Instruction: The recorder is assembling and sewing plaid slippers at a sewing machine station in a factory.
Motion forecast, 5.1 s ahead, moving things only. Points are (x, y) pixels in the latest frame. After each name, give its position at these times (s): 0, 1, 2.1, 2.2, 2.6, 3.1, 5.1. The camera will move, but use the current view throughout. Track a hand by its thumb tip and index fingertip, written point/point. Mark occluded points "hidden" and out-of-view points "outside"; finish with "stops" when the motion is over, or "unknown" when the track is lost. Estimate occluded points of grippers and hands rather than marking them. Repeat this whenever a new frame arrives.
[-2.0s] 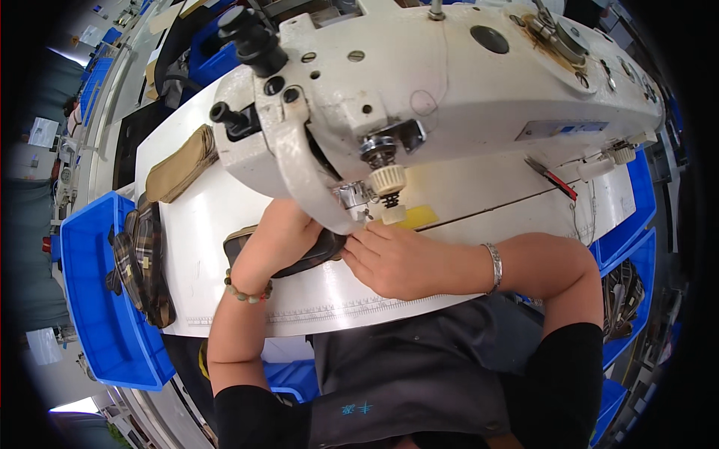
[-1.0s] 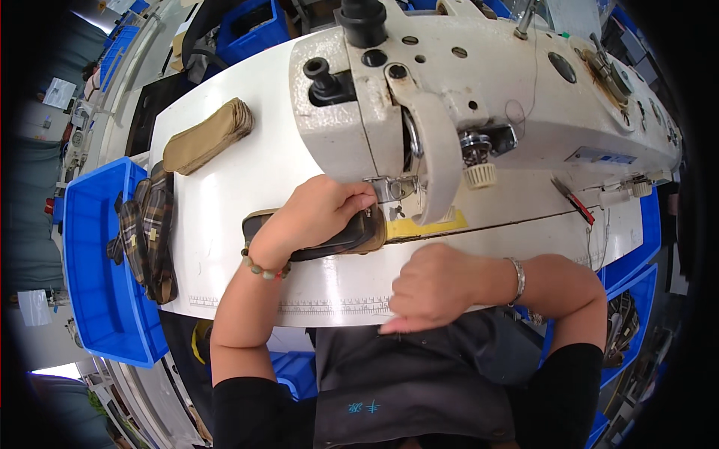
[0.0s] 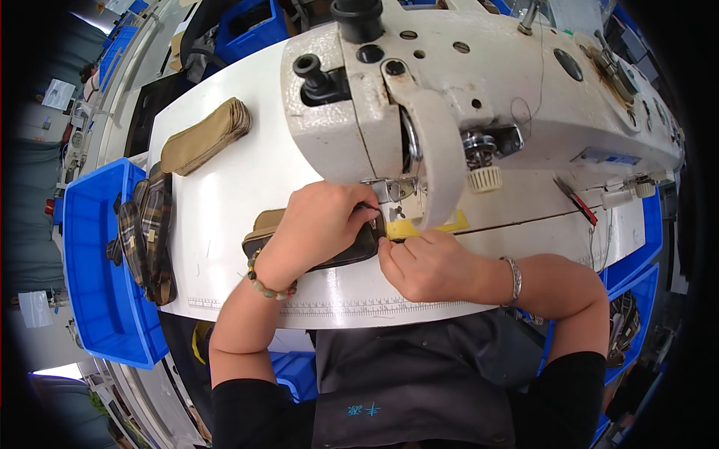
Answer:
plaid slipper piece with tan lining: (315, 238) (318, 227) (325, 204) (325, 204) (326, 202) (318, 199) (318, 198)
left hand: (370, 212)/(366, 208) (369, 195)/(367, 178) (372, 161)/(376, 137) (370, 161)/(375, 139) (368, 161)/(373, 142) (372, 206)/(377, 187) (373, 194)/(374, 180)
right hand: (400, 259)/(391, 245) (408, 246)/(394, 223) (415, 216)/(399, 192) (412, 215)/(398, 191) (416, 209)/(401, 188) (405, 204)/(399, 195) (415, 216)/(400, 198)

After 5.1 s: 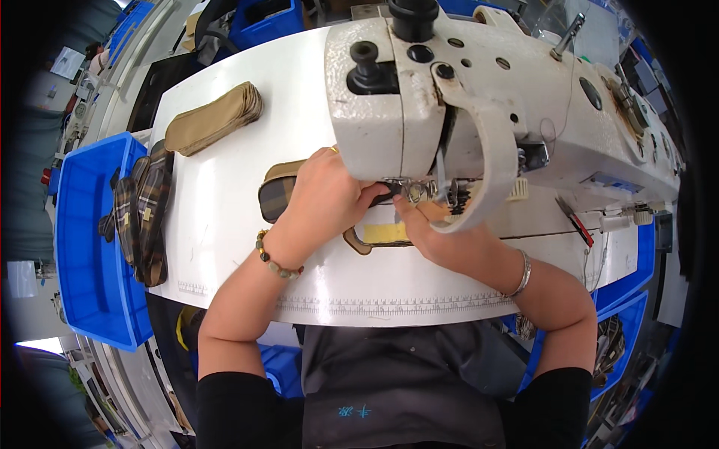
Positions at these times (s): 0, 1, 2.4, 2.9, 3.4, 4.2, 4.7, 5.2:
plaid slipper piece with tan lining: (324, 193) (335, 230) (339, 246) (350, 254) (358, 259) (380, 248) (381, 226) (385, 207)
left hand: (379, 195)/(381, 181) (369, 190)/(373, 168) (372, 180)/(361, 163) (359, 187)/(355, 171) (351, 208)/(357, 194) (359, 249)/(382, 208) (367, 278)/(398, 236) (373, 253)/(389, 227)
right hand: (418, 220)/(405, 201) (402, 220)/(388, 204) (400, 226)/(396, 212) (397, 272)/(397, 265) (398, 274)/(402, 260) (407, 257)/(415, 253) (404, 285)/(411, 275) (403, 270)/(412, 268)

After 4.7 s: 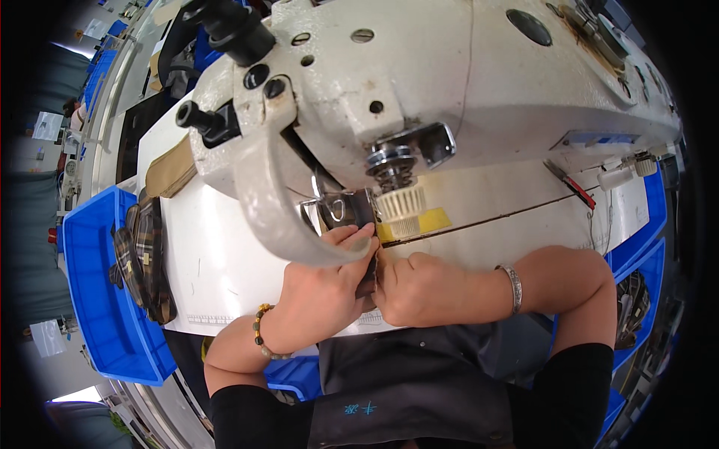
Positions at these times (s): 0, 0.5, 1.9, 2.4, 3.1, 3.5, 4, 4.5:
plaid slipper piece with tan lining: (357, 230) (357, 210) (362, 201) (351, 211) (360, 203) (357, 219) (361, 206) (364, 208)
left hand: (352, 284)/(373, 238) (355, 259)/(364, 231) (347, 236)/(357, 208) (346, 246)/(360, 231) (354, 242)/(367, 225) (348, 221)/(355, 201) (344, 211)/(349, 196) (344, 213)/(347, 204)
right hand: (392, 285)/(398, 274) (389, 270)/(397, 267) (390, 260)/(394, 252) (390, 278)/(389, 257) (386, 271)/(380, 252) (386, 245)/(375, 225) (376, 210)/(378, 200) (386, 213)/(382, 201)

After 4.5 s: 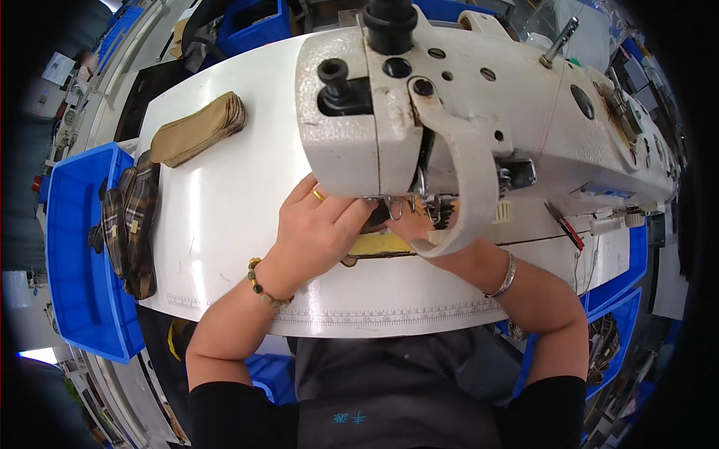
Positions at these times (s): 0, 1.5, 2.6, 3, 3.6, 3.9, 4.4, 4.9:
plaid slipper piece with tan lining: (376, 216) (369, 219) (367, 219) (365, 207) stops
left hand: (358, 217)/(364, 208) (362, 230)/(365, 213) (363, 229)/(369, 206) (365, 208)/(369, 183) stops
right hand: (392, 224)/(392, 212) (397, 250)/(387, 237) (389, 243)/(378, 222) (389, 232)/(382, 219) (392, 236)/(393, 232) (390, 234)/(395, 229) (388, 225)/(397, 224) (396, 237)/(383, 219)

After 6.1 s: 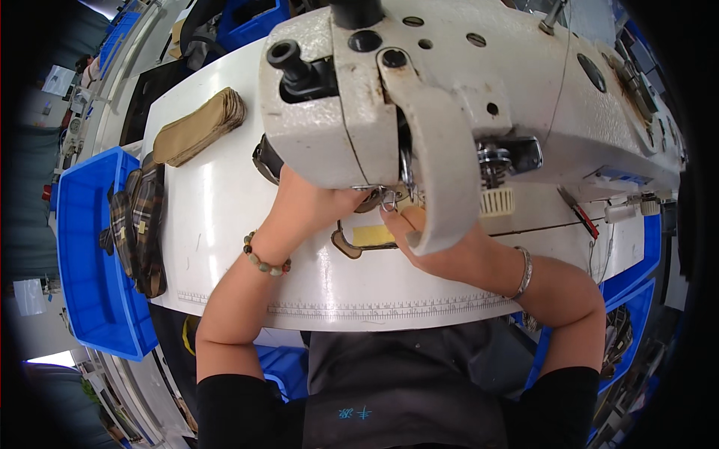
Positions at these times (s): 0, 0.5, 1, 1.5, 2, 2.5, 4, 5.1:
plaid slipper piece with tan lining: (303, 174) (295, 176) (289, 181) (299, 195) (298, 198) (299, 189) (297, 216) (296, 207)
left hand: (370, 186)/(375, 159) (372, 189)/(376, 167) (371, 191)/(376, 167) (374, 195)/(376, 170) (370, 193)/(370, 169) (356, 221)/(361, 198) (359, 213)/(376, 197) (361, 220)/(377, 200)
right hand: (403, 226)/(394, 212) (394, 230)/(388, 222) (403, 230)/(391, 211) (400, 225)/(391, 213) (398, 224)/(384, 207) (390, 219)/(378, 211) (395, 246)/(387, 230) (400, 243)/(393, 233)

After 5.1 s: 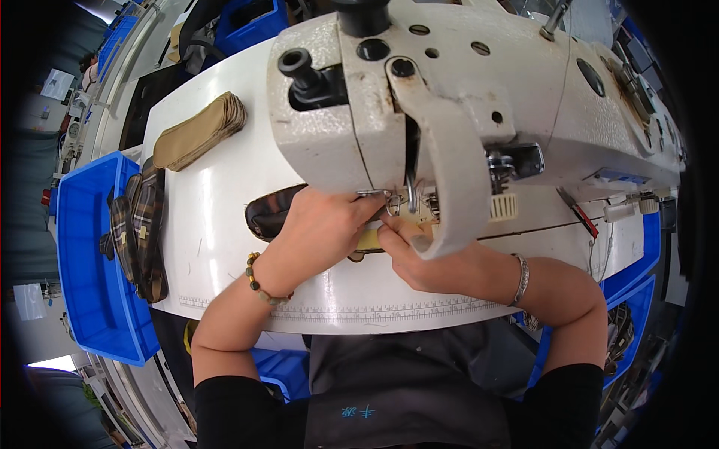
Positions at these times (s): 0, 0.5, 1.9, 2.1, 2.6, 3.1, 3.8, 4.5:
plaid slipper piece with tan lining: (297, 211) (297, 211) hidden (327, 267) (333, 266) (348, 264) (342, 278) (361, 256)
left hand: (362, 224)/(378, 203) (359, 220)/(378, 200) (350, 219)/(352, 214) (351, 222)/(349, 213) (353, 211)/(363, 195) (352, 222)/(355, 216) (353, 233)/(351, 217) (361, 232)/(379, 215)
right hand: (401, 246)/(393, 235) (401, 241)/(390, 226) (394, 232)/(387, 222) (393, 228)/(384, 216) (390, 238)/(383, 228) (396, 237)/(389, 231) (394, 231)/(384, 217) (392, 279)/(396, 260)

